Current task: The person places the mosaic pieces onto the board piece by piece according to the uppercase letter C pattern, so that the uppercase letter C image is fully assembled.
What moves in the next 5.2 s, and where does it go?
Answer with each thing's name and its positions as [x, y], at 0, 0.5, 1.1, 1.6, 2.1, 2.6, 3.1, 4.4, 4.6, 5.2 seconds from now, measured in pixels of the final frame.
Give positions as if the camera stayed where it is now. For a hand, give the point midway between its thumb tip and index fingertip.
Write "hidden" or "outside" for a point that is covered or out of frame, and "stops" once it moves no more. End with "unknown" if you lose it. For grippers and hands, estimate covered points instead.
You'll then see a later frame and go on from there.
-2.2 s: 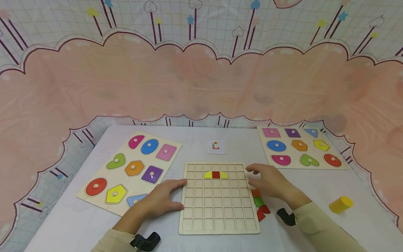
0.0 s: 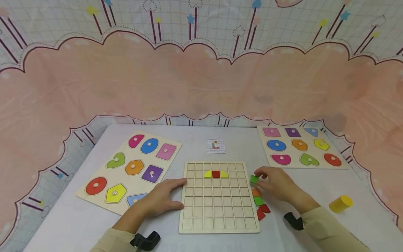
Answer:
green square tile: [254, 179] [243, 179] [230, 179] [222, 179] [213, 181] [210, 182] stops
right hand: [250, 179] [239, 179] [226, 179] [218, 180] [209, 180] [206, 180] stops

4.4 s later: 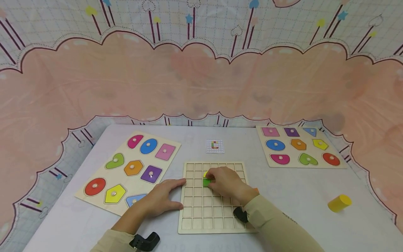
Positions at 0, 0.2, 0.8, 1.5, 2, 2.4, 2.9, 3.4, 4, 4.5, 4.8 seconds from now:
green square tile: [257, 201] [257, 201] [257, 201] [257, 201] [257, 201] [257, 201] [257, 201] [257, 200] [256, 193] stops
orange square tile: [256, 190] [256, 190] [256, 190] [256, 190] [256, 190] [256, 190] [256, 190] [254, 192] [253, 185] stops
right hand: [203, 182] [203, 181] [204, 179] [215, 175] [233, 177] [244, 182] [251, 190] [251, 197] [250, 190] stops

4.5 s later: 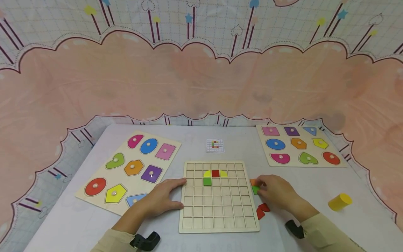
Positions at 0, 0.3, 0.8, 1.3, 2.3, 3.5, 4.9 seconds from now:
green square tile: [256, 190] [256, 191] [257, 191] [257, 191] [244, 189] [214, 187] [208, 189]
right hand: [251, 189] [252, 191] [253, 191] [254, 191] [240, 189] [210, 187] [205, 190]

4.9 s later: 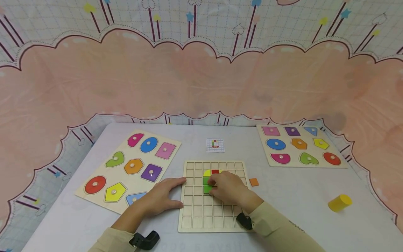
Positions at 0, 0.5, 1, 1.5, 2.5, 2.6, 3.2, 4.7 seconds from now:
red quarter-circle tile: [265, 208] [265, 208] [265, 208] [265, 208] [265, 208] [265, 208] [263, 209] [256, 197]
right hand: [205, 190] [205, 190] [205, 190] [205, 189] [236, 182] [243, 185] [255, 199] [253, 197]

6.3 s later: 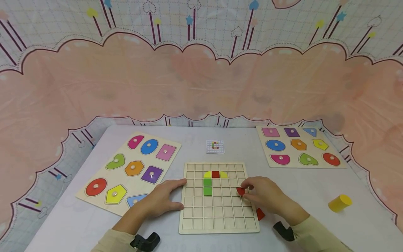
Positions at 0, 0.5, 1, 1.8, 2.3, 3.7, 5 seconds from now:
red quarter-circle tile: [241, 191] [232, 191] [223, 195] [211, 197] [209, 199] stops
right hand: [237, 193] [228, 194] [219, 195] [208, 198] [205, 199] [204, 200] [217, 191]

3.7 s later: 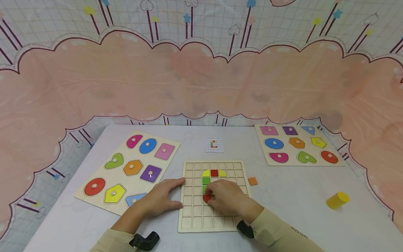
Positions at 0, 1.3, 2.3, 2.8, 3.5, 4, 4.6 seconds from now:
right hand: [203, 199] [216, 189] [248, 183] stops

